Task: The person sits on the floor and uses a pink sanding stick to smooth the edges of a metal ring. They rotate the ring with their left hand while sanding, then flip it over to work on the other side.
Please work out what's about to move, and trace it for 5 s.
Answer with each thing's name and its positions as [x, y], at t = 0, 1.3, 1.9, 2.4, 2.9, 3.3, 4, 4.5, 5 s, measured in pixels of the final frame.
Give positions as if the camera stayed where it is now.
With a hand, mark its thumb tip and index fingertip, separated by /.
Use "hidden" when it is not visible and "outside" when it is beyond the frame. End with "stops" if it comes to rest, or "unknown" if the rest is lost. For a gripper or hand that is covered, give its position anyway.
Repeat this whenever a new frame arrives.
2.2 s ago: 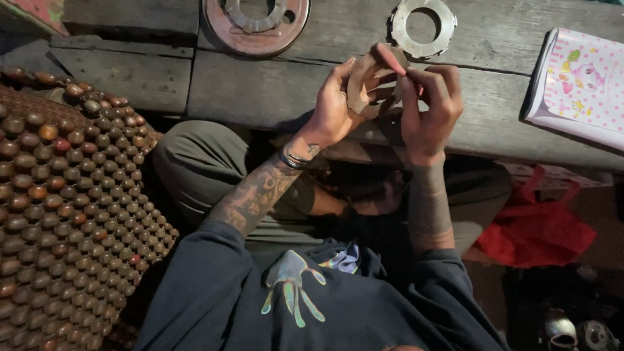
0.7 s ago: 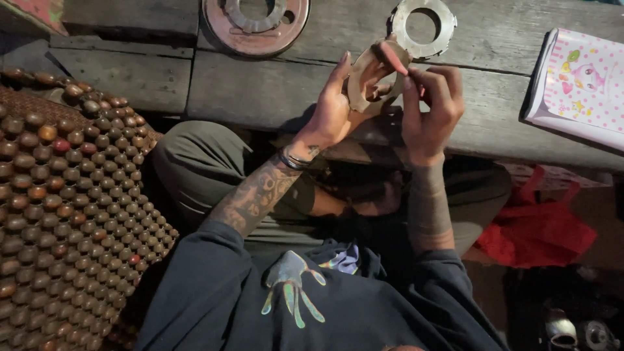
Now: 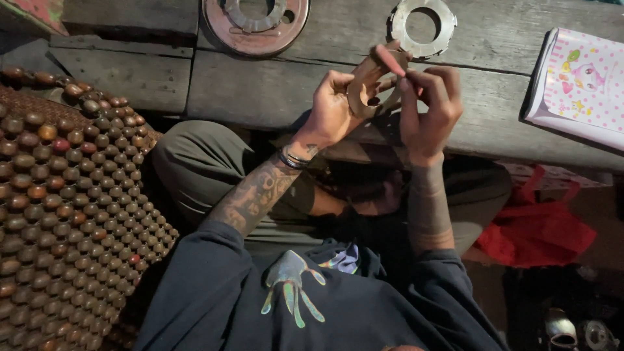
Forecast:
pink sanding stick: [392, 61] [392, 61] [395, 60] [395, 62] [381, 70] [397, 61] [386, 64] [378, 65] [388, 57]
left hand: [351, 76]/[391, 54] [350, 59]/[386, 58] [350, 59]/[389, 59] [351, 60]/[390, 54] [351, 58]/[389, 74] [350, 60]/[393, 54] [351, 57]/[389, 53] [351, 58]/[382, 78] [349, 44]/[377, 61]

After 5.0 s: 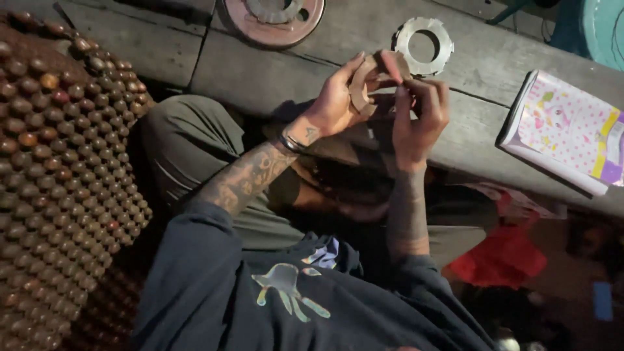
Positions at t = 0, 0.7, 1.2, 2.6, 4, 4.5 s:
pink sanding stick: [393, 68] [377, 77] [401, 68] [377, 80] [369, 86] [393, 75]
left hand: [359, 53]/[382, 72] [356, 58]/[381, 83] [354, 64]/[385, 70] [353, 68]/[382, 71] [351, 63]/[375, 89] [353, 68]/[379, 71]
right hand: [401, 87]/[403, 81] [397, 105]/[396, 90] [406, 99]/[409, 87] [391, 108]/[393, 93] [386, 108]/[389, 97] [395, 107]/[398, 92]

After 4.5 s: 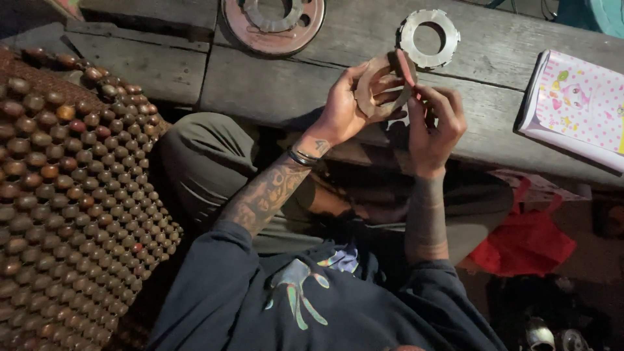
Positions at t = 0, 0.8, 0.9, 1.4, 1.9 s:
pink sanding stick: [407, 70] [378, 88] [396, 79] [395, 82] [399, 75]
left hand: [363, 66]/[391, 66] [360, 61]/[384, 91] [360, 60]/[395, 81] [358, 65]/[394, 73] [360, 65]/[396, 73]
right hand: [410, 103]/[413, 88] [399, 109]/[399, 95] [405, 103]/[406, 92] [408, 105]/[410, 93] [409, 103]/[412, 89]

